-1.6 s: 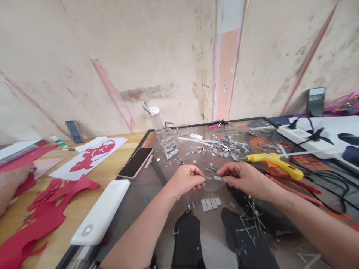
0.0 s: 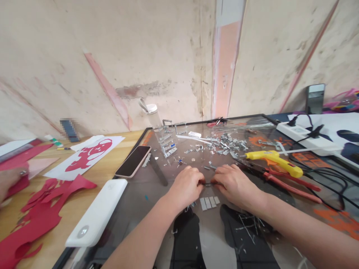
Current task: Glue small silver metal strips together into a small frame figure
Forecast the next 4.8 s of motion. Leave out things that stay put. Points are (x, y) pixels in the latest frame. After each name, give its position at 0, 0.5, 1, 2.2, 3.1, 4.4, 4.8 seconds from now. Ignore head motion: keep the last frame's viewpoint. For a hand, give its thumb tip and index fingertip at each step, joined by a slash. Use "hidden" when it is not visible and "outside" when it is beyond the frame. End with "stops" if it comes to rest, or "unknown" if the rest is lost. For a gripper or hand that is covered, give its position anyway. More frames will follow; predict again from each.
yellow hot glue gun: (272, 157) (272, 157) (272, 157) (272, 157) (270, 138) (234, 169) (232, 171)
right hand: (216, 183)/(214, 186) (217, 184)/(214, 186) (217, 182)/(214, 186) (219, 179)/(214, 179) (266, 153)/(268, 149) (239, 183)/(228, 176) (237, 184)/(227, 177)

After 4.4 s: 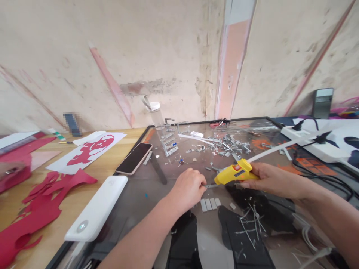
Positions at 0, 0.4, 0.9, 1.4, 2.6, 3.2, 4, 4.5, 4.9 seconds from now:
yellow hot glue gun: (237, 172) (235, 173) (235, 174) hidden (269, 147) (270, 158) (272, 163) stops

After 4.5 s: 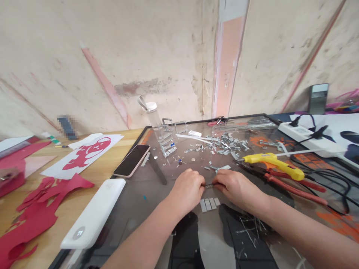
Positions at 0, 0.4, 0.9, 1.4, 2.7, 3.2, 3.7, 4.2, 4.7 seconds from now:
left hand: (201, 186)/(204, 191) (202, 186)/(204, 191) (202, 186)/(204, 191) (202, 186)/(205, 191) (199, 189)/(202, 189) (195, 173)/(198, 177) (183, 170)/(187, 173) (196, 177)/(200, 180) (197, 173)/(201, 177)
right hand: (217, 183)/(215, 189) (217, 183)/(215, 190) (217, 184)/(214, 190) (219, 185)/(215, 192) (216, 185)/(211, 188) (223, 174)/(219, 176) (228, 171)/(226, 174) (226, 175)/(223, 178) (233, 169)/(230, 173)

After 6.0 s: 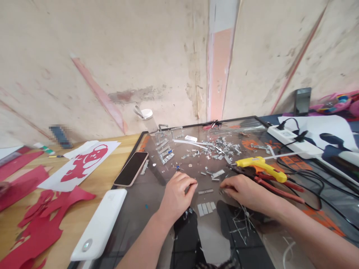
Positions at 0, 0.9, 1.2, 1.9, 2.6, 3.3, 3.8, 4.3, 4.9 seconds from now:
right hand: (229, 190)/(220, 192) (232, 191)/(230, 195) (231, 182)/(230, 188) (215, 174)/(214, 177) (215, 180)/(212, 180) (236, 177)/(229, 174) (231, 182)/(224, 182) (218, 164)/(215, 166) (222, 150)/(217, 152)

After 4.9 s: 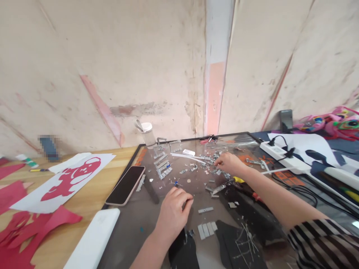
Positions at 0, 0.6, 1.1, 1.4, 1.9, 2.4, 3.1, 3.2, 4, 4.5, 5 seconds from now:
right hand: (221, 165)/(216, 167) (219, 165)/(215, 163) (222, 162)/(218, 161) (221, 162)/(220, 164) (214, 160)/(211, 162) (198, 169)/(193, 168) (198, 169)/(194, 169) (196, 170)/(194, 170) (189, 170)/(187, 166) (193, 168)/(191, 168) (210, 161)/(208, 162)

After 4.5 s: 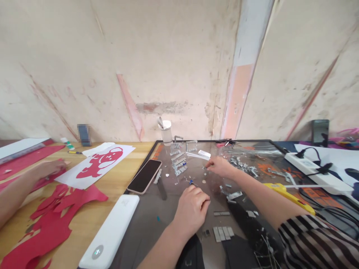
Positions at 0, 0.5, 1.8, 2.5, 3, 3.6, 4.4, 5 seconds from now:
tiny silver metal piece: hidden hidden hidden hidden hidden hidden (231, 171) (241, 195)
right hand: (209, 168)/(207, 168) (228, 164)/(224, 165) (247, 163)/(245, 161) (244, 166)/(241, 165) (250, 161)/(249, 159) (254, 173)/(248, 175) (231, 171)/(230, 171) (251, 206)/(241, 201)

